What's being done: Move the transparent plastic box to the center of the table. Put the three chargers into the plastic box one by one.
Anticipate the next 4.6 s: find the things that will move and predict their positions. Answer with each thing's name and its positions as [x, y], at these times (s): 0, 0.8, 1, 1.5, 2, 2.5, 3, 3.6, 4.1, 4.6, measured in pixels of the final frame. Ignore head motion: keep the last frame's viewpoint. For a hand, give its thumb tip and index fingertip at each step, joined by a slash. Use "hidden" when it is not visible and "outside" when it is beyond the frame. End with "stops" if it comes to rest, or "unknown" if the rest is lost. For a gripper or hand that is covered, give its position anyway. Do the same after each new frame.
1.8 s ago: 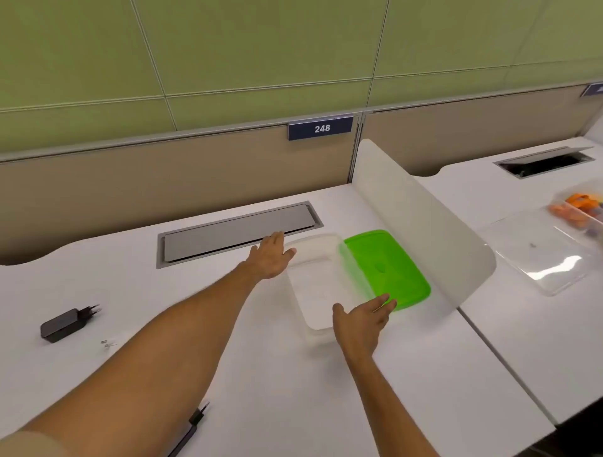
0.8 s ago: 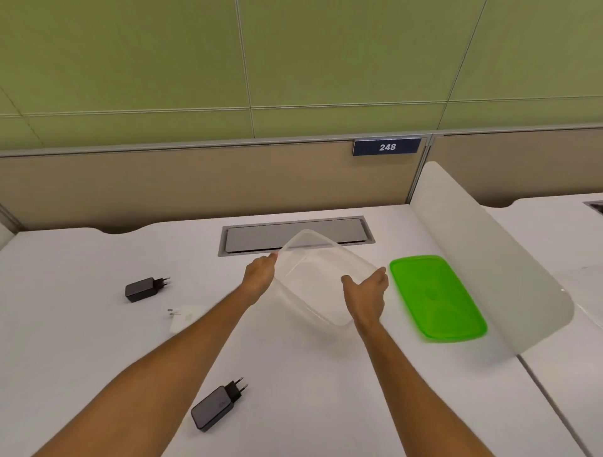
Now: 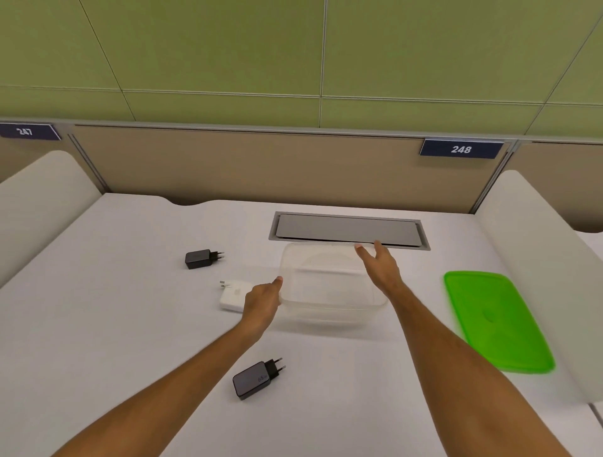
large dark gray charger: [255, 379] [255, 379] [255, 379] [255, 379] [250, 383] [249, 362] [306, 260] [335, 286] [342, 290] [350, 294]
left hand: [277, 277]/[282, 298] [278, 296]/[283, 290] [274, 294]/[273, 288] [245, 309]/[247, 273] [236, 316]/[246, 275] [244, 315]/[248, 272] [254, 322]/[257, 275] [268, 329]/[267, 283] [259, 323]/[259, 278] [241, 316]/[247, 280]
right hand: [358, 244]/[376, 241] [358, 252]/[372, 246] [357, 252]/[371, 244] [271, 302]/[268, 278] [261, 387]/[249, 361] [260, 360]/[251, 345] [311, 270]/[312, 259] [344, 292]/[344, 286] [350, 295]/[350, 290] [337, 265]/[351, 265]

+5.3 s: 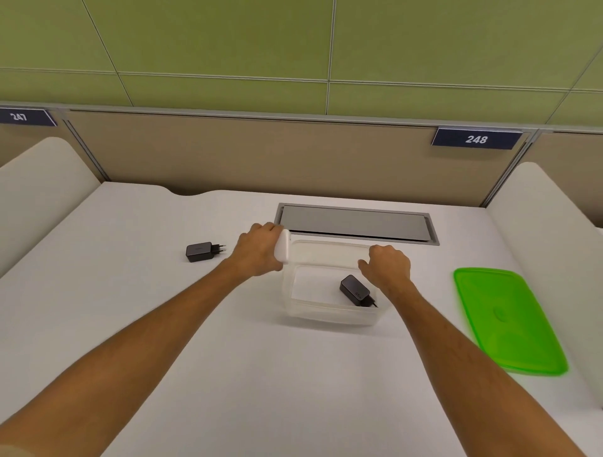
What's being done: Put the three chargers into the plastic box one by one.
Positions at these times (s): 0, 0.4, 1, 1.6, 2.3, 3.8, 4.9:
white charger: [281, 245] [321, 269] [319, 292] [311, 291] stops
small black charger: [202, 252] [202, 252] [202, 252] [202, 252] [202, 252] [196, 255] [305, 241]
left hand: [283, 267]/[282, 230] [315, 293]/[315, 264] [314, 309]/[312, 287] [310, 256]/[305, 238] [246, 316]/[235, 294] stops
right hand: [365, 258]/[375, 259] [373, 252]/[383, 258] [368, 249]/[376, 254] [350, 249]/[359, 254] [278, 246]/[288, 249] [207, 260]/[207, 249] [315, 251]/[311, 230]

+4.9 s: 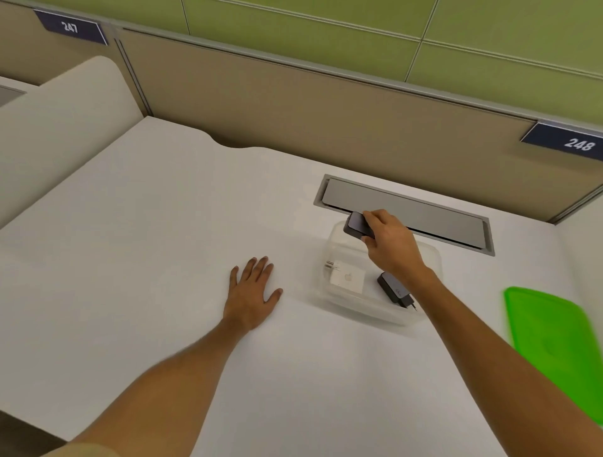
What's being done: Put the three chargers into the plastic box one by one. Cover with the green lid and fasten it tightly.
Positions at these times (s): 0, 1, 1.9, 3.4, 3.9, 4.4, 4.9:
green plastic lid: [561, 344] [561, 344] [561, 344] [540, 289] [454, 245] [401, 248] [381, 254]
small black charger: [358, 225] [358, 257] [366, 260] stops
left hand: [278, 288]/[268, 264] [277, 288]/[268, 265] [277, 288]/[268, 264] [371, 251]/[366, 223] [383, 253]/[372, 229] [355, 246]/[348, 216] [348, 240]/[332, 220]
right hand: [366, 238]/[366, 214] [367, 267]/[362, 247] [507, 322]/[505, 309] outside outside/[582, 232] [504, 229]/[499, 226] [440, 255]/[453, 241]

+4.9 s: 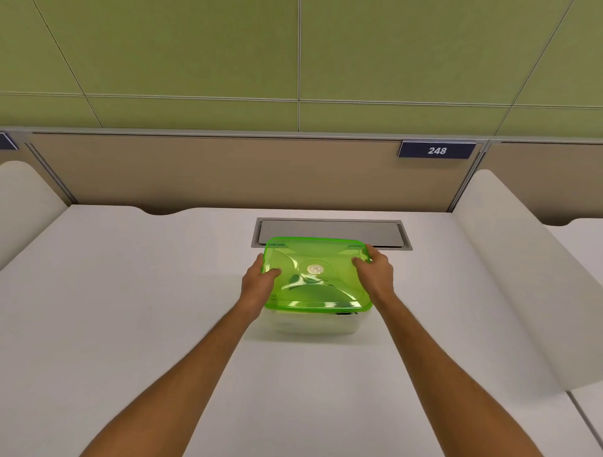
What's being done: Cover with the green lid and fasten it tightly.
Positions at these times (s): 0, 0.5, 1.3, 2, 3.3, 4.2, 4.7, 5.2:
green plastic lid: [317, 274] [317, 280] [314, 284] [314, 284] [314, 286] [317, 289] stops
left hand: [279, 270]/[263, 256] [281, 274]/[263, 259] [267, 290]/[268, 305] [269, 297]/[263, 297] [268, 304]/[266, 307] [274, 248]/[277, 262] [275, 251]/[276, 263] [273, 256]/[271, 278]
right hand: [356, 260]/[364, 246] [355, 267]/[362, 256] [358, 275]/[370, 279] [356, 286]/[369, 300] [369, 289]/[367, 311] [357, 253]/[358, 259] [356, 252]/[360, 263] [359, 253]/[360, 269]

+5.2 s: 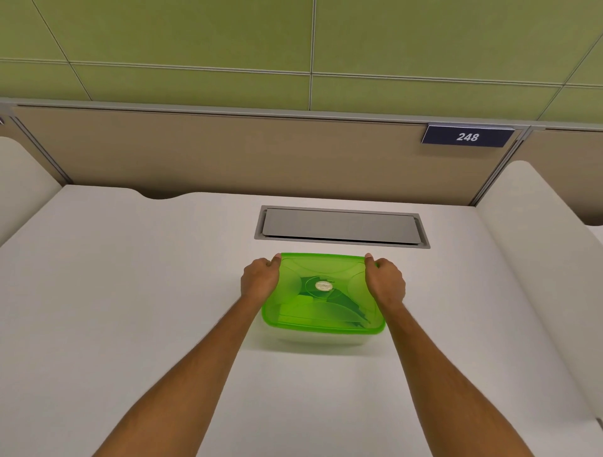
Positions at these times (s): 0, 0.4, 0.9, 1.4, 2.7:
left hand: [277, 254]/[274, 278] [270, 293]/[268, 317] [269, 307]/[272, 308] [266, 307]/[269, 312] [273, 303]/[271, 315]
right hand: [373, 254]/[372, 270] [373, 283]/[385, 305] [376, 295]/[385, 317] [374, 294]/[385, 316] [371, 284]/[379, 305]

